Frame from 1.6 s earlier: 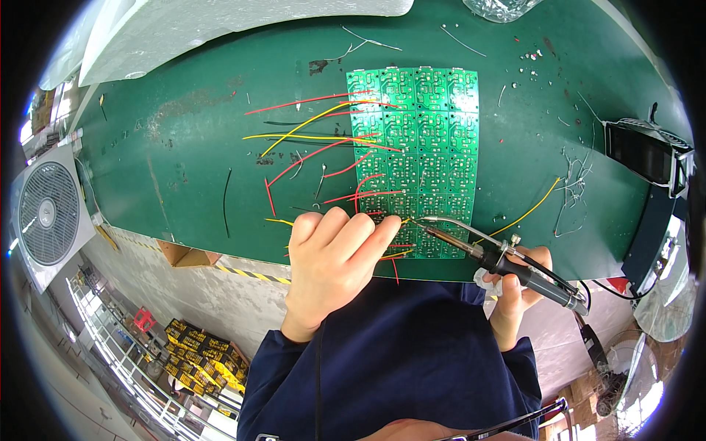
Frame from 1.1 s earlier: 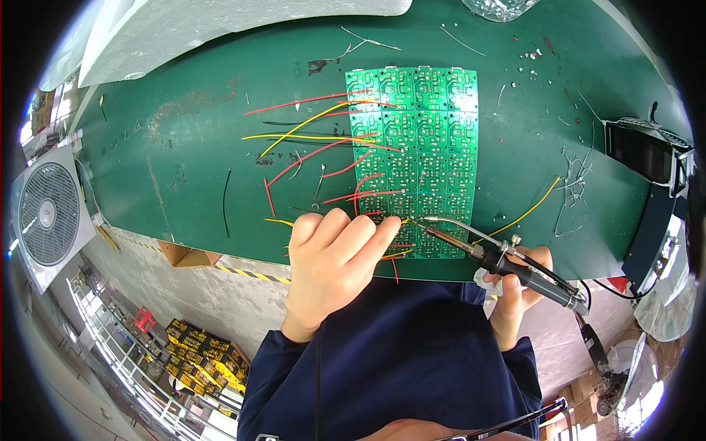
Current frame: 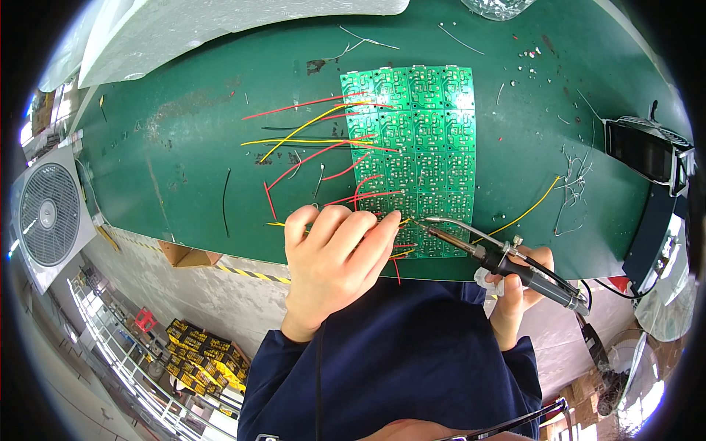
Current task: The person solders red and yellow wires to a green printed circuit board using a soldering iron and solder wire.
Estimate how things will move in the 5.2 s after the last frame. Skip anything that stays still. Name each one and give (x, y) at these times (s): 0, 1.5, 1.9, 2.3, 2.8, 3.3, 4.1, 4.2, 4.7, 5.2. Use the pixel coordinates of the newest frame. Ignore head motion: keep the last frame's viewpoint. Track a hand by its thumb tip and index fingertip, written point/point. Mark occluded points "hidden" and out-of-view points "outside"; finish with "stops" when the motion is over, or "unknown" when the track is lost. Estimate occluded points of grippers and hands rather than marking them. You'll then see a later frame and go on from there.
soldering iron with solder feeder: (510, 267) (509, 263) (509, 264) (510, 263) (511, 264) (513, 262) (515, 259) (518, 257) (517, 248) (520, 252)
yellow wire: (405, 220) (291, 227) (294, 229) (294, 227) (395, 224) (393, 223) (341, 226) stops
left hand: (380, 230)/(392, 220) (388, 227)/(399, 223) (390, 225)/(399, 223) (394, 225)/(399, 218) (380, 229)/(387, 220) (377, 228)/(378, 219) (365, 222)/(366, 217) (368, 221)/(369, 215) (207, 181)/(200, 215) unknown
right hand: (508, 277)/(521, 259) (511, 275)/(522, 259) (513, 275)/(521, 259) (514, 276)/(522, 258) (515, 273)/(523, 257) (516, 273)/(524, 257) (509, 263)/(515, 252) (512, 261)/(517, 249) (507, 245)/(513, 235) (506, 249)/(510, 237)

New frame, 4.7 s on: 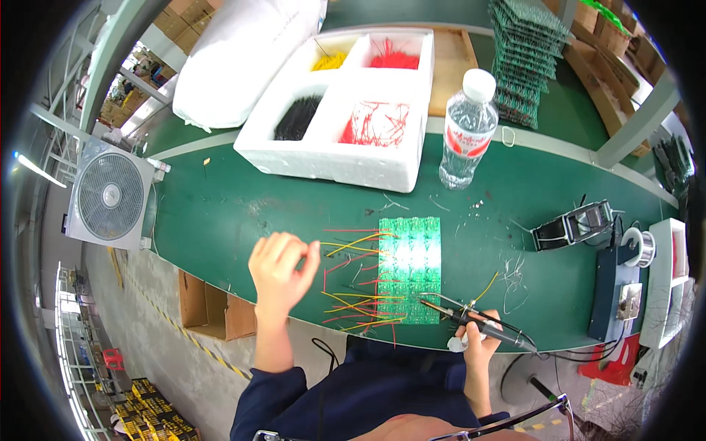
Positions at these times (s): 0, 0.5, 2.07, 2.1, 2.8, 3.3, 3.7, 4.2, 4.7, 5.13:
red wire: hidden hidden (381, 42) (381, 42) (350, 258) (322, 288) (325, 289) stops
left hand: (310, 244)/(303, 256) (268, 113)/(261, 120) (375, 50)/(372, 49) (375, 49)/(371, 48) (335, 263)/(338, 260) (379, 298)/(381, 295) (382, 300)/(383, 296) (385, 301)/(389, 295) stops
right hand: (469, 322)/(473, 316) (468, 324)/(471, 318) (479, 325)/(479, 323) (478, 325)/(479, 323) (484, 320)/(483, 313) (484, 327)/(485, 318) (470, 333)/(479, 328) (463, 329)/(474, 328) stops

